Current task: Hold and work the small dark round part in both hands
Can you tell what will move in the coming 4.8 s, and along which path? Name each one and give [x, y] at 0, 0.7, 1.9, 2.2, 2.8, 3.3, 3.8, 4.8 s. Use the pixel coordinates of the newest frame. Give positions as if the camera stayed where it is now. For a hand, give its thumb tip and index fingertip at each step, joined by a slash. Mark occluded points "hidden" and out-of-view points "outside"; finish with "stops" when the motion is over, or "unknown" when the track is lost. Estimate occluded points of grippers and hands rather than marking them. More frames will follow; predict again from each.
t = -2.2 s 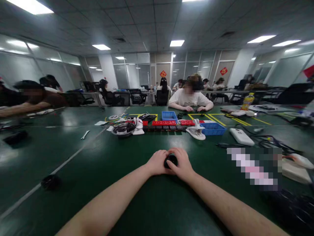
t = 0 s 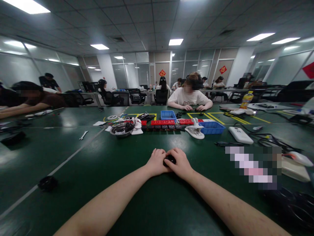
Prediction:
right hand: [166, 160]/[166, 156] [168, 160]/[167, 153] [167, 161]/[166, 152] [166, 160]/[169, 157] [172, 165]/[166, 168] [166, 160]/[169, 155] [167, 160]/[168, 157] [165, 162]/[168, 157]

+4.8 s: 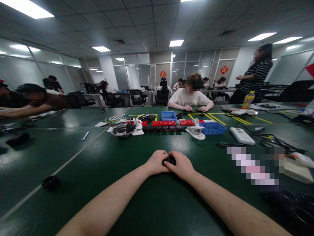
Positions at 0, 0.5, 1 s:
black round plastic part: [169, 161] [164, 155] [164, 157]
left hand: [171, 169]/[170, 161] [169, 160]/[164, 152] [167, 170]/[160, 148]
right hand: [166, 162]/[168, 157] [174, 154]/[177, 155] [163, 156]/[162, 145]

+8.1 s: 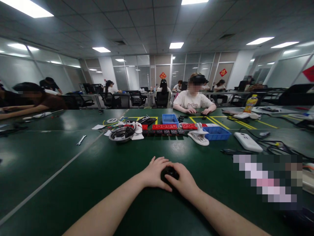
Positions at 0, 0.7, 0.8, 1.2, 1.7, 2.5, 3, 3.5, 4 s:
left hand: [173, 189]/[173, 165] [171, 180]/[169, 170] [171, 181]/[170, 171] [171, 187]/[170, 178] [178, 187]/[169, 172] [174, 189]/[175, 174] [178, 191]/[172, 171] [174, 188]/[174, 174] [173, 188]/[175, 174]
right hand: [168, 177]/[166, 167] [170, 173]/[167, 167] [172, 174]/[168, 169] [173, 181]/[171, 185] [168, 174]/[173, 170] [174, 181]/[169, 187] [168, 174]/[172, 170] [172, 175]/[168, 173] [173, 183]/[165, 182]

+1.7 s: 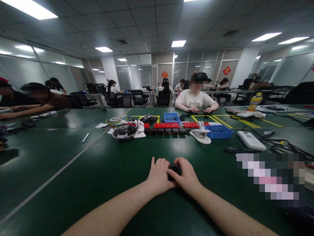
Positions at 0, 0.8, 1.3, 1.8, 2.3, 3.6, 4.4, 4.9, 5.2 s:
black round plastic part: [174, 172] [168, 173] [175, 171] [173, 172] [169, 175] [168, 174] [175, 173] [168, 174] [174, 174]
left hand: [179, 183]/[171, 168] [175, 184]/[176, 170] [179, 186]/[173, 167] [176, 183]/[176, 170] [174, 184]/[176, 170] [174, 187]/[176, 176] [178, 186]/[175, 173] [171, 183]/[176, 174] [176, 190]/[178, 166]
right hand: [170, 169]/[174, 166] [176, 176]/[171, 182] [169, 170]/[173, 166] [173, 170]/[170, 168] [175, 178]/[167, 177] [175, 179]/[172, 183] [169, 174]/[173, 171] [175, 178]/[169, 181] [173, 173]/[169, 166]

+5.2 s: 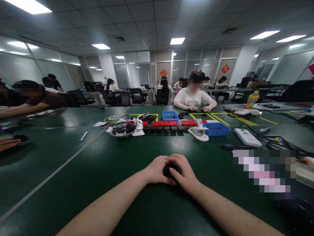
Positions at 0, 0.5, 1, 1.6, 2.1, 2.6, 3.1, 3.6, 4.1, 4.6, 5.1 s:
left hand: [174, 185]/[176, 163] [175, 181]/[170, 168] [170, 178]/[172, 171] [176, 181]/[173, 161] [175, 178]/[171, 168] [169, 179]/[171, 172] [176, 185]/[172, 164] [174, 178]/[172, 166] [172, 179]/[173, 170] [177, 181]/[171, 160] [173, 178]/[172, 167]
right hand: [171, 169]/[167, 163] [168, 169]/[173, 166] [175, 171]/[170, 170] [170, 167]/[170, 160] [168, 167]/[173, 166] [173, 173]/[169, 175] [168, 168]/[171, 161] [169, 166]/[168, 164] [174, 172]/[167, 174] [169, 167]/[170, 159] [169, 168]/[168, 165]

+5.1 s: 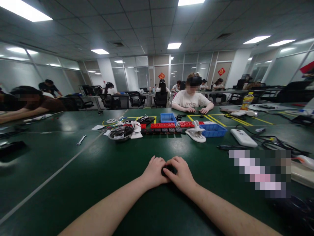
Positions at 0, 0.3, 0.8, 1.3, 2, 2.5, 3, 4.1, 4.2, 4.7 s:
left hand: [170, 180]/[169, 169] [169, 182]/[170, 175] [173, 186]/[171, 164] [172, 180]/[170, 169] [173, 181]/[172, 163] [171, 179]/[168, 169] [169, 180]/[170, 170] [169, 179]/[170, 172] [169, 180]/[170, 172] [173, 180]/[168, 166]
right hand: [166, 169]/[165, 167] [171, 172]/[166, 177] [170, 171]/[166, 166] [166, 168]/[169, 167] [172, 166]/[168, 162] [167, 167]/[169, 165] [172, 170]/[166, 173] [172, 171]/[165, 172] [172, 171]/[167, 175] [166, 168]/[168, 160]

